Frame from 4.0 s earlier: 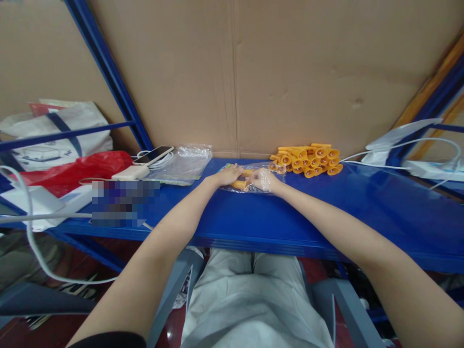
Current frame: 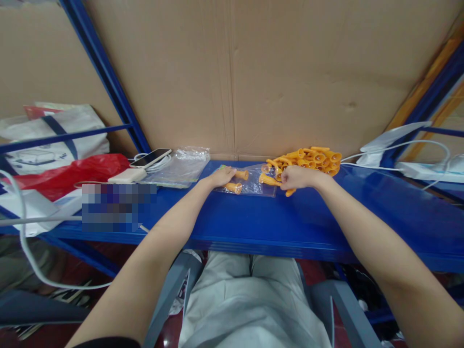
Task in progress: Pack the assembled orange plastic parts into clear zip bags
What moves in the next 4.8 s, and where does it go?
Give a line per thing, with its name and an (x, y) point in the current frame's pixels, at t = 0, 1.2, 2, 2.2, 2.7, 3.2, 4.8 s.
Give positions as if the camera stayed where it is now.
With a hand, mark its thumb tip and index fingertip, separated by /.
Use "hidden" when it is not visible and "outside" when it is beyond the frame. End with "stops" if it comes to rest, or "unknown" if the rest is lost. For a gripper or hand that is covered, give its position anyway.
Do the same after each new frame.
bunch of orange plastic horn parts: (274, 182) (248, 176) (242, 174) (242, 174) (242, 174) (242, 174) hidden
bunch of orange plastic horn parts: hidden (283, 168) (283, 168) (283, 168) (282, 169) (291, 157) (256, 179)
left hand: (236, 168)/(236, 170) (233, 160)/(237, 161) (233, 175)/(234, 178) (233, 175)/(234, 179) (231, 177)/(236, 176) (230, 178)/(239, 173) (232, 168)/(233, 167)
right hand: (284, 187)/(285, 189) (258, 181)/(256, 178) (260, 181)/(249, 181) (275, 168)/(271, 168) (276, 170)/(277, 166) (287, 150)/(286, 141) (258, 181)/(256, 177)

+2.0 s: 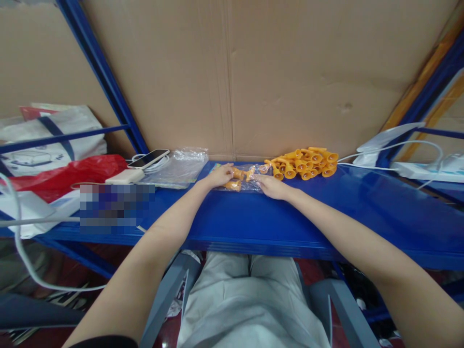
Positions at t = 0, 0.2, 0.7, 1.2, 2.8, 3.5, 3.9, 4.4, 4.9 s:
bunch of orange plastic horn parts: (281, 168) (280, 168) (279, 169) (289, 157) (254, 180) (257, 185) (257, 184) (252, 180) (251, 183)
left hand: (231, 176)/(233, 179) (231, 176)/(232, 180) (229, 178)/(234, 177) (229, 178)/(237, 174) (230, 169)/(232, 167) (244, 175)/(237, 166) unknown
right hand: (258, 182)/(247, 181) (273, 168)/(269, 168) (274, 170)/(275, 167) (284, 151)/(284, 141) (256, 182)/(254, 177) (261, 179)/(265, 181) (266, 180)/(270, 185) (264, 172)/(264, 178) (257, 178)/(262, 186)

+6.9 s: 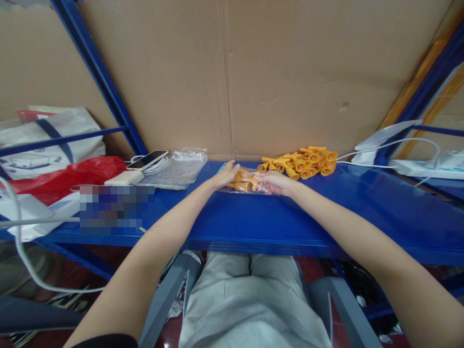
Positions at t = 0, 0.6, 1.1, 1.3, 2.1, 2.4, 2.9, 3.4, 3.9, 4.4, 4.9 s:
clear zip bag with colorful header: (243, 181) (243, 181) (242, 177) (238, 175) (237, 175) (237, 175) (236, 174) (236, 174) (238, 175) (242, 177) (246, 178)
bunch of orange plastic horn parts: (247, 182) (245, 182) (238, 177) (238, 177) (238, 177) (238, 177) hidden hidden hidden hidden hidden
bunch of orange plastic horn parts: (290, 171) (290, 171) (290, 169) (290, 168) (290, 164) (294, 157) (267, 177) (268, 180) (262, 175) (262, 173) (255, 178)
left hand: (238, 165)/(237, 160) (238, 169)/(241, 169) (233, 167)/(234, 167) (228, 166)/(230, 166) (226, 162)/(229, 162) (227, 163)/(230, 163) (228, 163)/(232, 164) (220, 159)/(223, 163) (224, 159)/(226, 163) (229, 161)/(233, 165) unknown
right hand: (254, 178)/(257, 181) (251, 182)/(256, 188) (276, 161)/(272, 161) (273, 172)/(271, 166) (280, 164)/(278, 159) (285, 146)/(289, 135) (262, 177)/(257, 175) (279, 184)/(278, 186) (268, 175)/(267, 176) (269, 174)/(269, 176) (261, 175)/(265, 172)

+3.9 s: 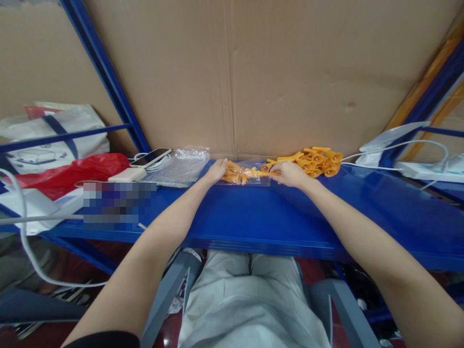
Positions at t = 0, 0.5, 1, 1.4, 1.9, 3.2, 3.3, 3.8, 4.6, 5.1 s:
clear zip bag with colorful header: (240, 174) (244, 176) (248, 177) (247, 178) (247, 181) (242, 182) (242, 182) (242, 181) (247, 181) (247, 187)
bunch of orange plastic horn parts: (265, 175) (264, 172) (257, 178) (257, 178) (256, 180) (246, 182) (246, 182) hidden hidden hidden
right hand: (271, 175)/(269, 176) (272, 174)/(272, 176) (263, 175)/(267, 171) (263, 174)/(268, 174) (263, 176)/(263, 176) (254, 173)/(256, 184) (253, 173)/(255, 185) (257, 181)/(259, 184) (274, 167)/(272, 170) (278, 163)/(282, 167)

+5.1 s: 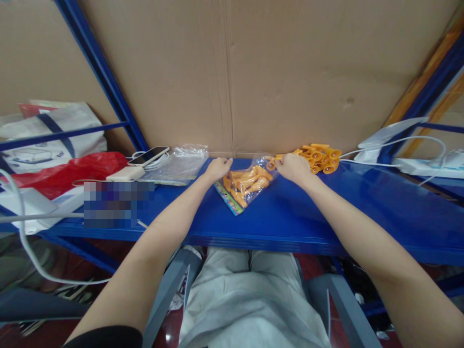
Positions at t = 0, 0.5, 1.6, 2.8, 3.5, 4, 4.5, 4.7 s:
clear zip bag with colorful header: (246, 185) (245, 190) (247, 194) (251, 191) stops
left hand: (232, 160)/(231, 170) (237, 166)/(238, 168) (238, 169)/(233, 168) (241, 171)/(236, 168) (240, 171)/(235, 168) (240, 171)/(236, 169) (239, 173)/(240, 168) (237, 173)/(241, 168)
right hand: (277, 161)/(281, 165) (268, 169)/(271, 178) (268, 171)/(267, 171) (270, 170)/(269, 170) (268, 165)/(270, 170) (269, 169)/(272, 168) (268, 170)/(268, 169) (268, 172)/(269, 170)

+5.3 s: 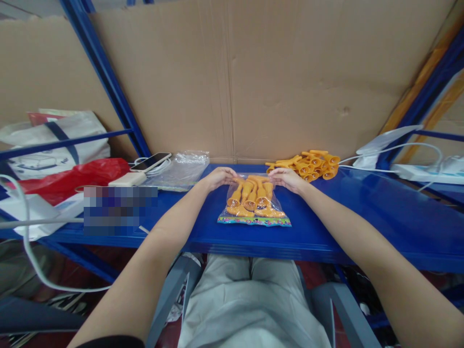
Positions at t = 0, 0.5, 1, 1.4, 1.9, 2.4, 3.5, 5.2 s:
left hand: (236, 179)/(234, 176) (229, 176)/(234, 179) (229, 176)/(231, 180) (227, 176)/(230, 181) (227, 177)/(231, 181) (229, 176)/(233, 179) (243, 174)/(251, 175) (227, 167)/(235, 166)
right hand: (270, 178)/(270, 175) (274, 178)/(272, 181) (273, 179)/(271, 178) (272, 177)/(269, 180) (272, 179)/(269, 179) (266, 172)/(269, 181) (260, 180)/(263, 183) unknown

